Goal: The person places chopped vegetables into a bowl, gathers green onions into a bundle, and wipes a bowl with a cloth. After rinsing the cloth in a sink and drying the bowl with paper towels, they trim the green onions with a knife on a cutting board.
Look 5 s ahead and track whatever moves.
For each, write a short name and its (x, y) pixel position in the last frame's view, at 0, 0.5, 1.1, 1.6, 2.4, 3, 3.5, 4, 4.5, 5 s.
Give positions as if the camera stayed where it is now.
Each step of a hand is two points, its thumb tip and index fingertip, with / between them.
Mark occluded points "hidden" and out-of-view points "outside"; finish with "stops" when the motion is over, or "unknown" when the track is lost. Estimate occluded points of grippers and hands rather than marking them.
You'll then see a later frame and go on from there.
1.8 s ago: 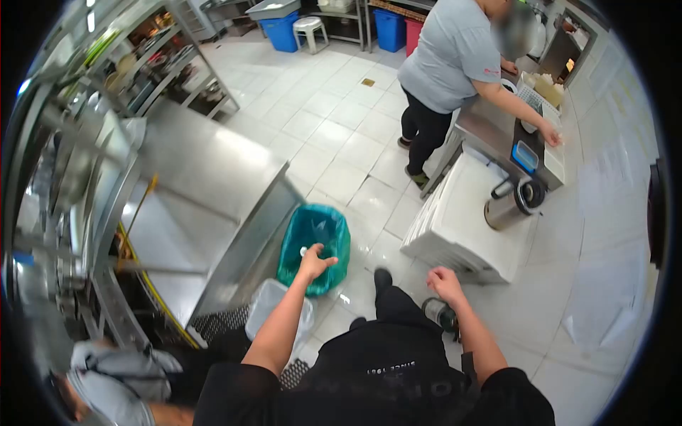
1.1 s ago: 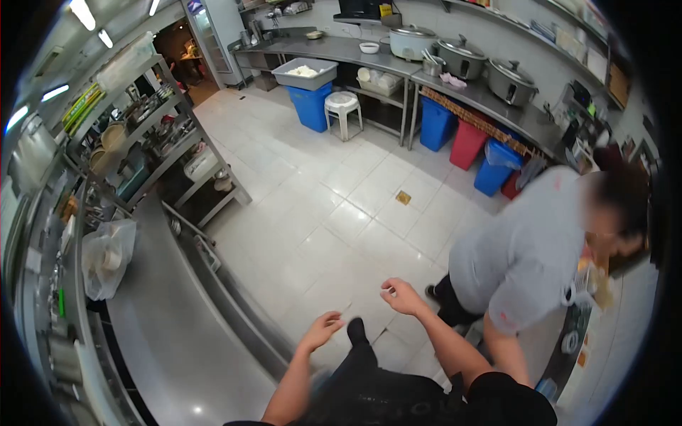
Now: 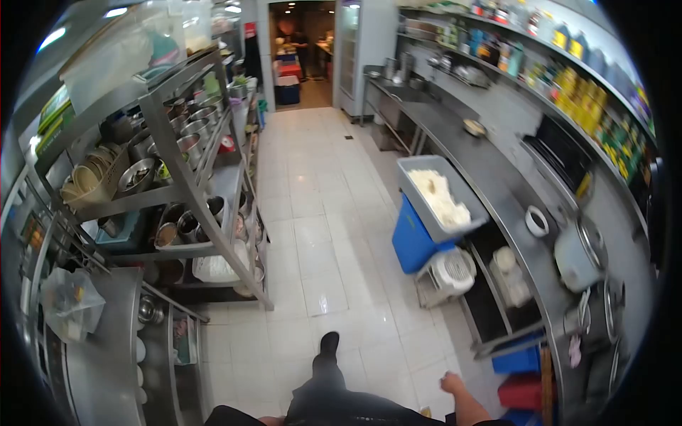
purple cloth: hidden (233, 101) (233, 101) (233, 101) (220, 117) (201, 127) (215, 110) (260, 121) (283, 98) (346, 82)
left hand: (282, 421)/(282, 417) (314, 216)/(315, 215) (283, 235)/(280, 244) (267, 123)/(266, 127) (244, 114)/(245, 118) (310, 124)/(311, 124) (293, 123)/(295, 127) (252, 130)/(253, 134) (273, 103)/(273, 108) (343, 78)/(344, 77)
right hand: (433, 381)/(439, 378) (415, 316)/(420, 318) (354, 149)/(357, 151) (306, 122)/(307, 124) (225, 115)/(221, 115) (208, 124)/(203, 124) (221, 115)/(217, 115) (256, 117)/(253, 119) (282, 93)/(281, 95) (347, 79)/(351, 80)

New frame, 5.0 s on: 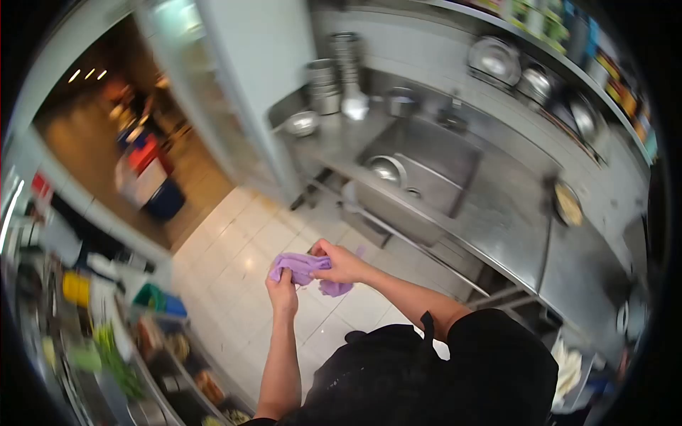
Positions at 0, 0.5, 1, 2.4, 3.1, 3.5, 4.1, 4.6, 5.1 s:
purple cloth: (309, 269) (413, 142) (430, 122) (453, 166) (447, 160) (436, 140) (436, 128) (438, 146) (428, 177)
left hand: (291, 263)/(288, 251) (395, 116)/(400, 112) (432, 119)/(436, 117) (448, 158)/(451, 154) (446, 157)/(447, 154) (436, 137)/(439, 135) (439, 133)/(442, 131) (441, 141)/(442, 139) (424, 177)/(424, 178)
right hand: (314, 270)/(319, 253) (414, 137)/(417, 138) (457, 117)/(452, 120) (468, 163)/(469, 165) (456, 124)/(448, 131) (437, 143)/(437, 136) (440, 127)/(439, 121) (435, 129)/(419, 135) (426, 175)/(429, 175)

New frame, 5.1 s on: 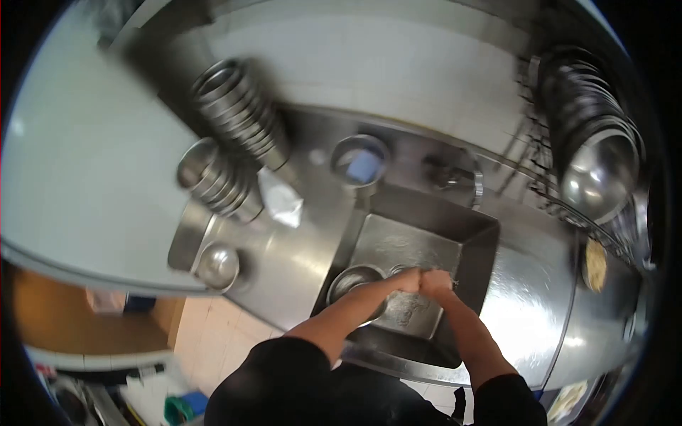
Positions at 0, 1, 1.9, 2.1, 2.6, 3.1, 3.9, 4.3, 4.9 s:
purple cloth: (422, 280) (423, 309) (422, 292) (427, 287) (439, 293) (438, 294) (436, 295) (405, 318) outside
left hand: (417, 287)/(417, 284) (432, 287)/(435, 282) (446, 284)/(437, 281) (457, 273)/(445, 272) (436, 275)/(449, 269) (423, 291)/(423, 286) (458, 297)/(438, 290) (421, 268)/(423, 257) outside
right hand: (420, 284)/(424, 280) (417, 294)/(408, 290) (440, 259)/(445, 257) (446, 249)/(453, 246) (449, 290)/(439, 279) (415, 299)/(419, 295) (445, 264)/(451, 261) (423, 284)/(421, 273) outside

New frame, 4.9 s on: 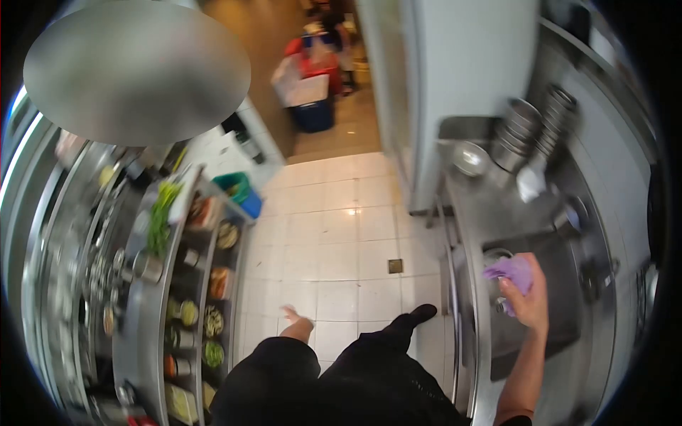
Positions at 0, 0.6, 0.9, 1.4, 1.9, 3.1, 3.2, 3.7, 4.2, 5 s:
purple cloth: (510, 277) (405, 310) (261, 269) (172, 251) (145, 220) (169, 221) (162, 222) (149, 235) (150, 280) (145, 260)
left hand: (324, 324)/(317, 313) (239, 351)/(250, 351) (216, 309)/(221, 315) (156, 256)/(159, 258) (127, 229)/(127, 231) (166, 226)/(168, 225) (158, 224)/(161, 220) (171, 342)/(175, 347) (144, 276)/(142, 271) (142, 274)/(143, 263)
right hand: (498, 285)/(510, 262) (404, 312)/(410, 312) (268, 274)/(269, 269) (182, 238)/(182, 236) (147, 190)/(146, 199) (167, 218)/(161, 214) (167, 222)/(158, 217) (148, 222)/(148, 230) (160, 281)/(160, 279) (153, 261)/(152, 264)

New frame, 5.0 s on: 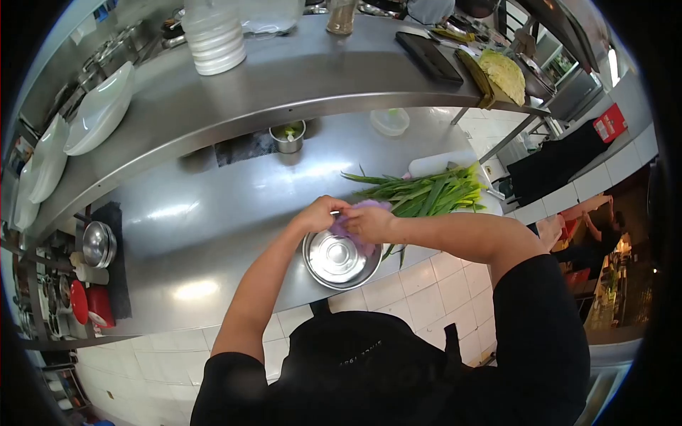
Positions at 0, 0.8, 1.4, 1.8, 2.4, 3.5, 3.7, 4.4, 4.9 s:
purple cloth: (360, 220) (337, 206) (320, 196) stops
deep steel bowl: (342, 251) (334, 236) (200, 284) hidden hidden (288, 223) (288, 231) (300, 241) (293, 221)
white paper towel: hidden hidden hidden hidden (281, 12) (272, 253) (279, 253) (318, 242) (274, 238)
left hand: (326, 218)/(347, 207) (298, 223)/(305, 201) (213, 313)/(204, 312) unknown
right hand: (364, 237)/(355, 229) (342, 258)/(336, 253) (337, 70)/(335, 62) outside outside (293, 271)/(284, 231) (292, 288)/(293, 259) (336, 248)/(338, 238) (291, 264)/(292, 260)

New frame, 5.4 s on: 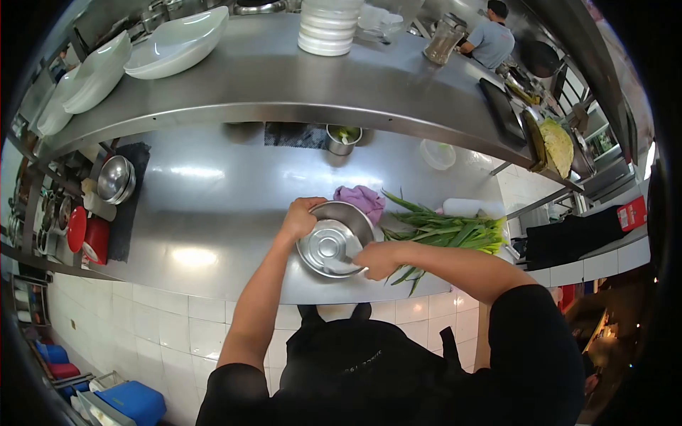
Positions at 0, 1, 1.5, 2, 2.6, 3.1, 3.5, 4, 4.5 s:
deep steel bowl: (335, 240) (349, 254) (334, 252) (473, 162) (480, 177) stops
white paper towel: (347, 256) (355, 262) (359, 266) (485, 302) (519, 277) hidden hidden hidden hidden
left hand: (315, 215)/(325, 200) (314, 239)/(323, 216) (306, 241)/(307, 230) (458, 160)/(455, 158) (520, 249)/(518, 251) (544, 237)/(540, 236) (536, 231)/(527, 229) (510, 239)/(503, 235) (483, 252)/(482, 215)
right hand: (366, 260)/(363, 250) (352, 246)/(347, 242) (373, 276)/(371, 273) (487, 296)/(489, 293) (536, 270)/(534, 267) (546, 245)/(546, 236) (543, 257)/(544, 243) (516, 242)/(517, 236) (517, 266)/(517, 259)

